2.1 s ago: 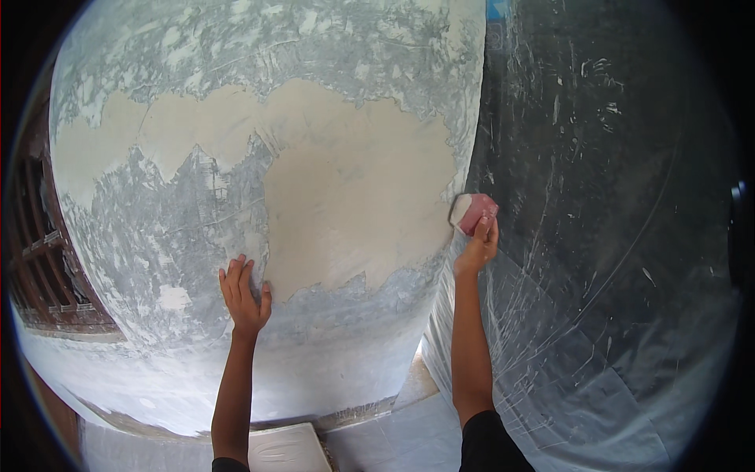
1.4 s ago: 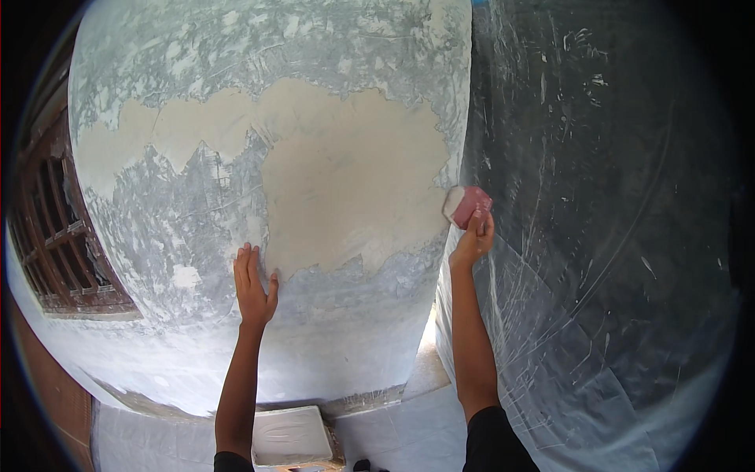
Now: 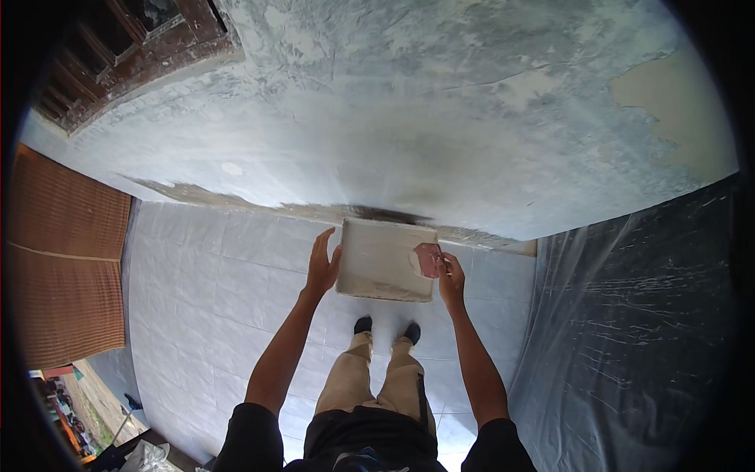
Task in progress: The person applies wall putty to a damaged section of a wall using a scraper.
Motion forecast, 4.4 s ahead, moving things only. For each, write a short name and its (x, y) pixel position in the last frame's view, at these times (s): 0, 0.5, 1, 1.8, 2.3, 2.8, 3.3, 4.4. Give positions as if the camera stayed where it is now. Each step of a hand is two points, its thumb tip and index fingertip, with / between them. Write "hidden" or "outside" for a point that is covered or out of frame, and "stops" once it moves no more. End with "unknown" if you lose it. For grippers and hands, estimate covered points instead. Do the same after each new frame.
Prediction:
pink plastic putty scraper: (427, 260) (393, 284) (373, 287) (376, 283) (398, 282) (424, 254) (601, 210) (661, 166)
left hand: (340, 247)/(333, 229) (341, 287)/(333, 274) (342, 294)/(334, 283) (341, 297)/(332, 285) (344, 283)/(335, 269) (372, 223)/(365, 195) (545, 148)/(548, 100) (593, 67)/(580, 14)
right hand: (440, 260)/(442, 254) (404, 286)/(401, 278) (381, 285)/(377, 281) (382, 276)/(378, 271) (406, 275)/(405, 274) (440, 259)/(433, 248) (611, 230)/(607, 209) (651, 181)/(666, 172)

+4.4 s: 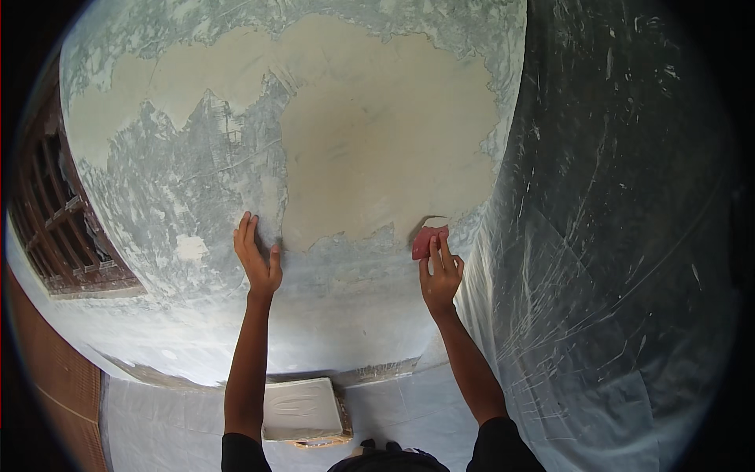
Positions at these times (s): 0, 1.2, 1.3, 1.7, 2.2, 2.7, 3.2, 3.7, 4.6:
pink plastic putty scraper: (429, 238) (453, 247) (449, 240) (452, 228) (485, 218) (482, 229) (464, 229) (471, 225) (474, 221)
right hand: (429, 257)/(434, 239) (459, 254)/(468, 242) (454, 246)/(465, 229) (457, 235)/(474, 212) (486, 224)/(506, 212) (492, 232)/(508, 221) (467, 237)/(485, 220) (471, 231)/(491, 214) (477, 225)/(494, 213)

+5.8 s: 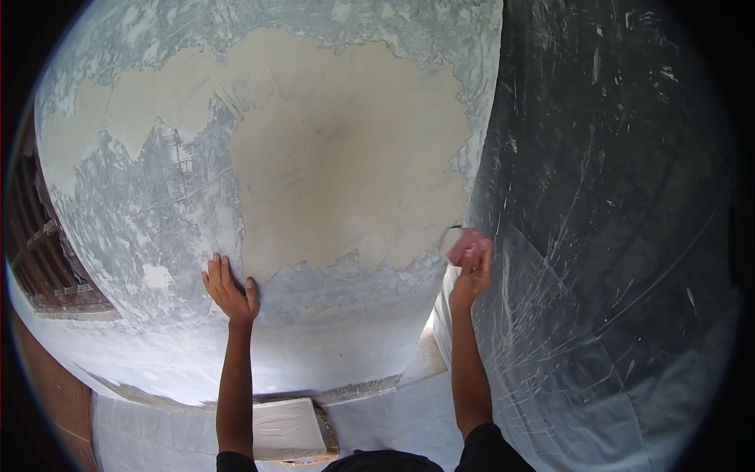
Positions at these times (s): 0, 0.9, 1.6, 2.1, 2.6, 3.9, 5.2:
pink plastic putty scraper: (466, 247) (421, 264) (437, 261) (447, 253) (452, 236) (440, 250) (451, 262)
right hand: (468, 252)/(484, 242) (430, 271)/(440, 253) (446, 267)/(460, 251) (450, 258)/(462, 243) (443, 245)/(457, 229) (443, 256)/(457, 241) (457, 267)/(470, 256)

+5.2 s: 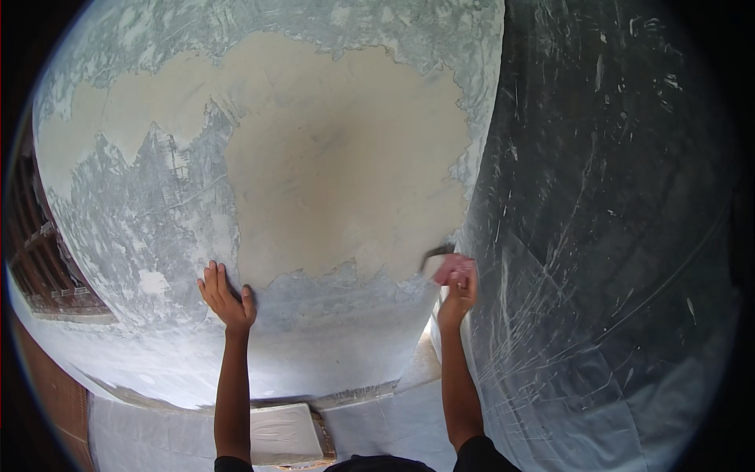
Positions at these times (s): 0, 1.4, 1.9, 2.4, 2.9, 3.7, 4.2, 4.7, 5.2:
pink plastic putty scraper: (449, 269) (416, 270) (428, 265) (464, 265) (434, 272) (461, 268) (423, 271) (469, 259) (430, 276)
right hand: (456, 274)/(469, 262) (433, 274)/(446, 259) (431, 271)/(443, 257) (462, 271)/(475, 260) (439, 278)/(447, 266) (464, 271)/(474, 261) (432, 279)/(444, 263) (465, 265)/(479, 255) (434, 281)/(446, 264)

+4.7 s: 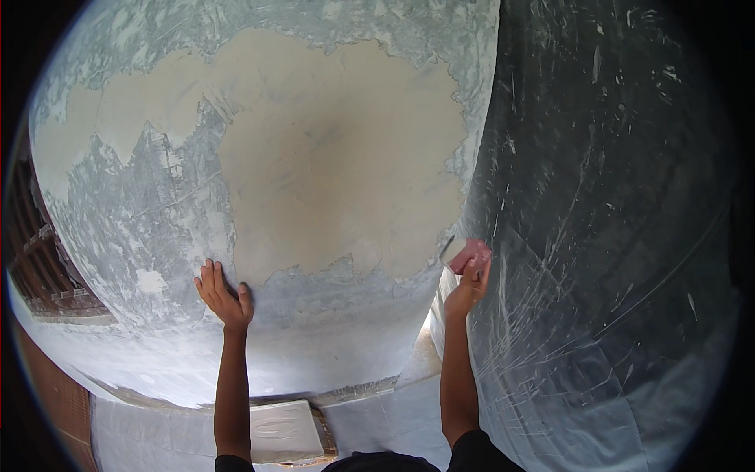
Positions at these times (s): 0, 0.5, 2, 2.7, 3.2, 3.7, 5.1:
pink plastic putty scraper: (468, 255) (429, 271) (448, 245) (472, 246) (470, 251) (460, 245) (470, 259)
right hand: (464, 261)/(478, 251) (433, 276)/(445, 260) (460, 251)/(474, 238) (475, 252)/(487, 242) (473, 256)/(484, 247) (462, 251)/(474, 239) (472, 265)/(485, 255)

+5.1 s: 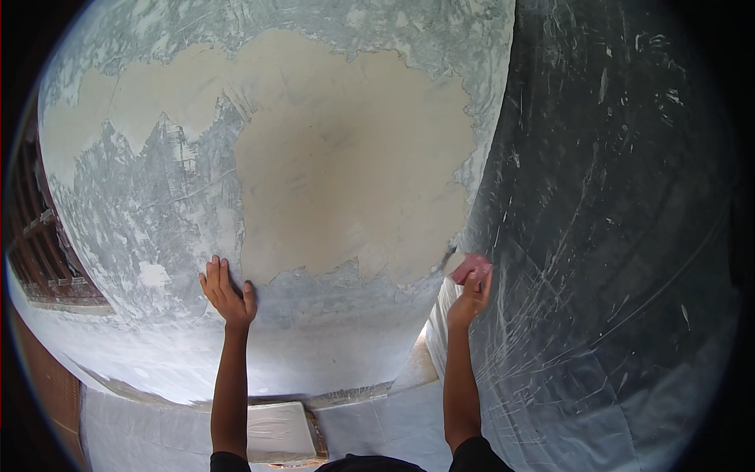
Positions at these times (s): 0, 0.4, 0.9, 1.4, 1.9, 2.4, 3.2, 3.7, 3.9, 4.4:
pink plastic putty scraper: (470, 268) (457, 263) (423, 269) (422, 262) (440, 253) (472, 256) (477, 259) (478, 262) (451, 256) (477, 257)
right hand: (472, 273)/(485, 264) (455, 270)/(467, 259) (429, 275)/(442, 260) (432, 270)/(445, 257) (443, 260)/(458, 248) (470, 263)/(483, 255) (476, 266)/(488, 259) (483, 270)/(491, 262) (455, 262)/(471, 251) (477, 264)/(488, 256)

